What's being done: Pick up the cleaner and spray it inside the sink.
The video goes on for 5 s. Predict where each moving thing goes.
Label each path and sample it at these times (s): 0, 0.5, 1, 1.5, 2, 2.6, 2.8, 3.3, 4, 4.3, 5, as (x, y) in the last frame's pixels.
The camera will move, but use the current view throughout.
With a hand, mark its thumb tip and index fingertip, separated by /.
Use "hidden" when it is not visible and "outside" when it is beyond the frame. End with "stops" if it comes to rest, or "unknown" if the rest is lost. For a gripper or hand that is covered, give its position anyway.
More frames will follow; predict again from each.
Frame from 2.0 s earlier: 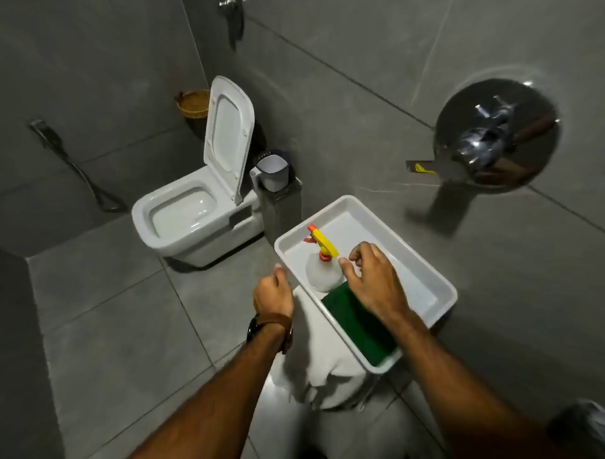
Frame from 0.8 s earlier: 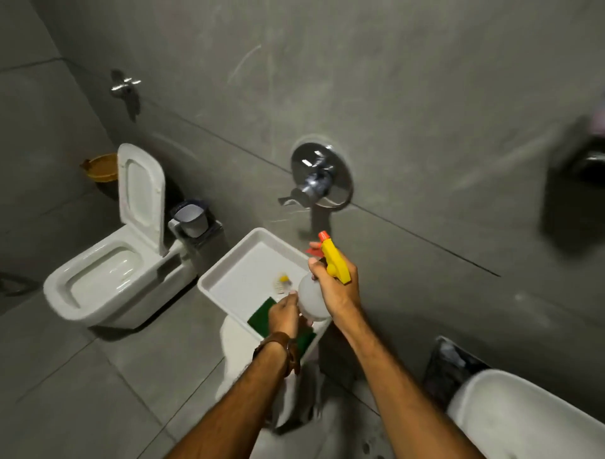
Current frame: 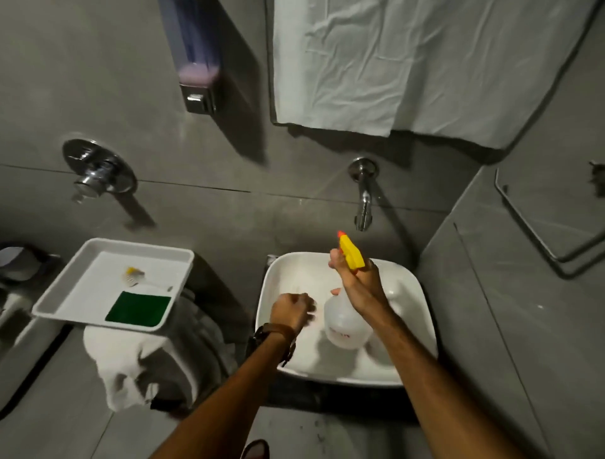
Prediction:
clear spray bottle with yellow trigger head: (348, 305) (374, 408) (337, 382) (363, 352) (387, 358) (391, 380) (407, 405) (407, 428) (416, 388) (398, 382) (234, 324)
left hand: (306, 299)/(314, 307) (262, 310)/(260, 308) (260, 309)/(260, 307) (260, 309)/(259, 306) (260, 309)/(260, 305) (259, 308)/(260, 305) (259, 309)/(259, 305) (259, 309)/(259, 306) (259, 309)/(259, 307) (260, 309)/(260, 307) (138, 298)/(140, 295)
right hand: (333, 250)/(338, 231) (341, 331)/(345, 361) (324, 311)/(321, 329) (355, 285)/(351, 305) (384, 295)/(380, 315) (378, 307)/(377, 329) (387, 326)/(387, 346) (393, 340)/(392, 366) (411, 312)/(406, 335) (386, 306)/(383, 331) (196, 277)/(187, 264)

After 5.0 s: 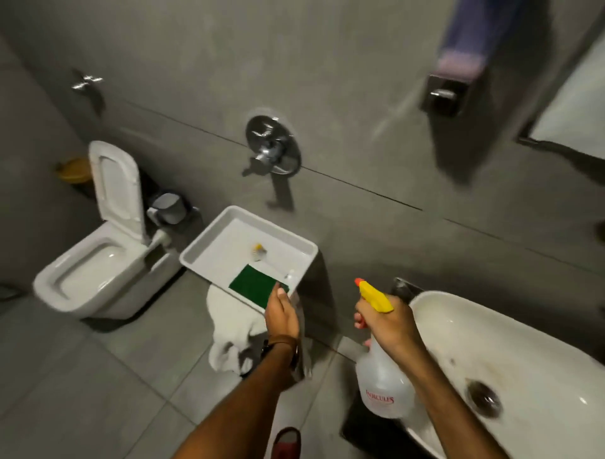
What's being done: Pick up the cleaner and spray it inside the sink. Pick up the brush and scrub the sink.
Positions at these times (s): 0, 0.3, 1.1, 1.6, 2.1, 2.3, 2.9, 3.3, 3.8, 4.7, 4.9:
clear spray bottle with yellow trigger head: (383, 367) (284, 295) (223, 261) stops
white and yellow scrub brush: (263, 256) (263, 256) (263, 256) (265, 258) (330, 258) (389, 278) outside (535, 394) (523, 408) (421, 396) (445, 327)
left hand: (281, 292)/(280, 286) (218, 285)/(221, 283) (221, 282)/(215, 279) (225, 285)/(209, 280) (313, 279)/(308, 259) (375, 299)/(370, 276) (418, 353)/(407, 323) (425, 353)/(411, 323) (422, 352)/(411, 320) (424, 354)/(410, 322) (421, 350)/(408, 321)
right hand: (364, 304)/(353, 283) (256, 268)/(249, 258) (207, 263)/(205, 243) (267, 260)/(271, 261) (334, 266)/(338, 265) (397, 290)/(401, 290) outside (545, 412)/(535, 412) (533, 426)/(520, 425) (438, 420)/(427, 419) (451, 346)/(444, 332)

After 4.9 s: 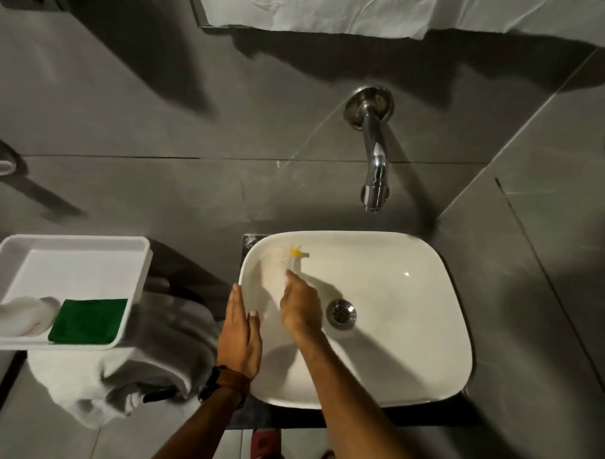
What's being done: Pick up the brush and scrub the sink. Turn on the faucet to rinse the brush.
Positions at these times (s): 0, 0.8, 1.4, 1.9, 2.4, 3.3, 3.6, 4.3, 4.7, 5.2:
white and yellow scrub brush: (292, 266) (350, 283) (332, 340) (280, 374) (284, 330) (403, 323) (326, 312) (379, 274) (398, 252) (384, 266)
left hand: (254, 310)/(236, 286) (245, 308)/(234, 288) (244, 311)/(234, 288) (244, 312)/(236, 288) (245, 310)/(236, 288) (247, 309)/(236, 288) (246, 314)/(234, 291) (363, 195)/(365, 186) (360, 200)/(370, 189) (363, 189)/(367, 187)
right hand: (290, 287)/(285, 274) (348, 304)/(347, 294) (334, 370)/(330, 365) (294, 395)/(289, 386) (287, 358)/(285, 347) (399, 340)/(395, 338) (324, 338)/(321, 330) (381, 287)/(378, 290) (402, 264)/(395, 261) (388, 275)/(384, 276)

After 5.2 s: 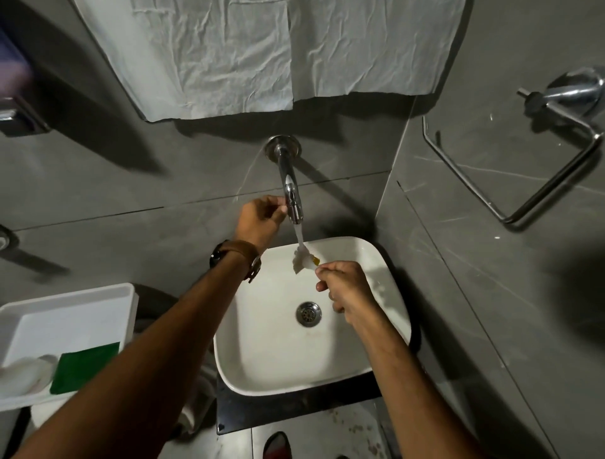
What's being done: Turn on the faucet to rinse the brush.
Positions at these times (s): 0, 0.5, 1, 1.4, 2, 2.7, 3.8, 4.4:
white and yellow scrub brush: (310, 262) (312, 259) (312, 254) (310, 243) (310, 269) (318, 326) (61, 338) (61, 333)
left hand: (286, 209)/(289, 207) (308, 210)/(298, 209) (303, 210)/(298, 206) (303, 212)/(300, 207) (304, 211)/(293, 206) (276, 222)/(275, 233) (23, 386)/(10, 390) (50, 394)/(13, 410)
right hand: (321, 269)/(317, 270) (324, 256)/(323, 268) (329, 252)/(325, 258) (326, 238)/(322, 248) (327, 274)/(322, 277) (328, 319)/(331, 322) (71, 334)/(75, 331) (92, 335)/(78, 326)

